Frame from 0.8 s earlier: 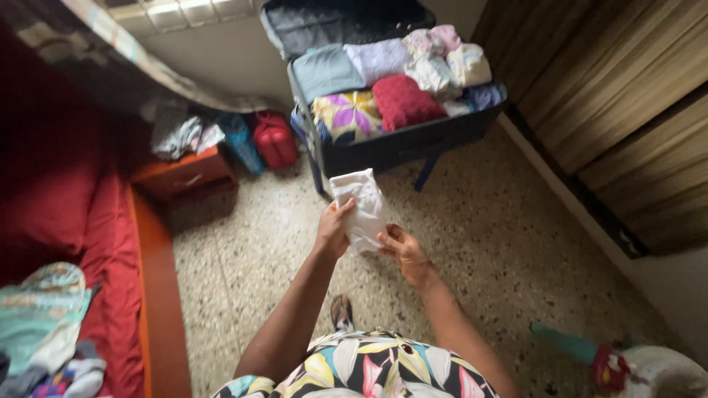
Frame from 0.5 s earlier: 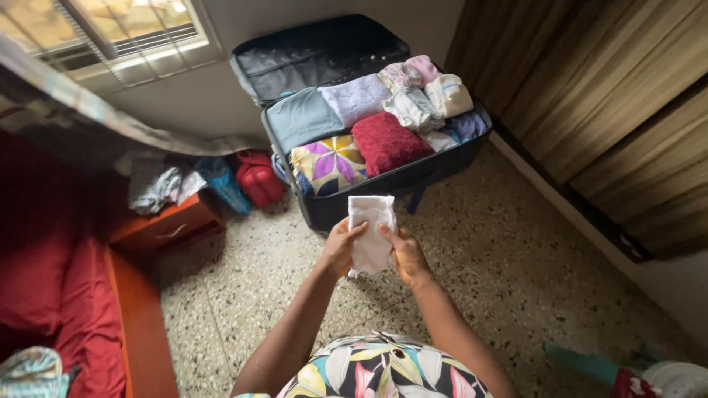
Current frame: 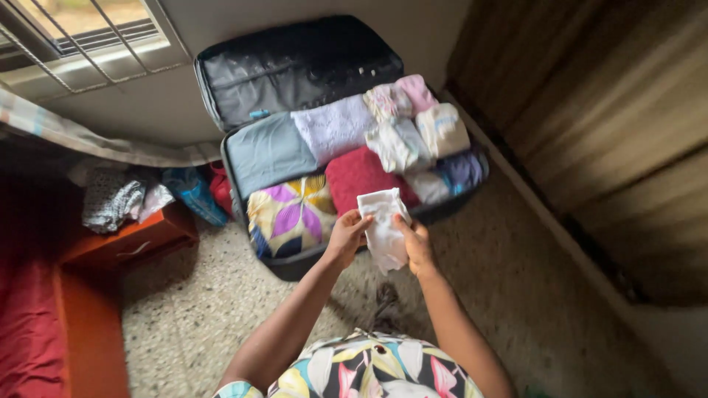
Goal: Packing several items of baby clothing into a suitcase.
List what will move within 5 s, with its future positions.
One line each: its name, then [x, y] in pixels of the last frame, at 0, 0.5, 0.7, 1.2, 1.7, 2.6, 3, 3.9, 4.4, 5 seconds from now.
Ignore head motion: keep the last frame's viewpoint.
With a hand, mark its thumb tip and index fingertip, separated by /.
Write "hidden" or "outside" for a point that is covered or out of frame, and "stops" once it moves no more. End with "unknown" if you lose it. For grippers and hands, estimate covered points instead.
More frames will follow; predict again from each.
folded white baby garment: [384, 227] [385, 155] [386, 145] [376, 146] [375, 150] hidden hidden hidden hidden hidden
left hand: [370, 215]/[374, 215] [372, 152]/[355, 143] [373, 151]/[370, 133] [388, 162]/[370, 148] [393, 174]/[379, 153] outside outside outside outside outside
right hand: [397, 217]/[393, 217] [397, 159]/[402, 143] [394, 153]/[398, 131] [372, 147]/[370, 135] [374, 154]/[372, 148] [159, 275]/[154, 273] outside outside outside outside

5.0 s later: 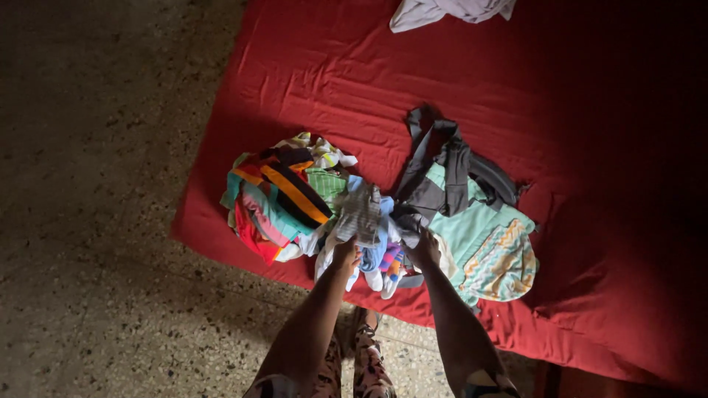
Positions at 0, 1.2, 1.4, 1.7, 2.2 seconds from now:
small grey baby garment: [361, 216] [406, 230] [404, 258] [399, 307] [404, 394]
left hand: [358, 234]/[359, 243] [383, 252]/[392, 250] [378, 263]/[396, 255] [356, 298]/[377, 291] [376, 355]/[412, 376]
right hand: [399, 242]/[424, 222] [381, 282]/[385, 264] [407, 292]/[430, 277] [418, 331]/[420, 316] outside

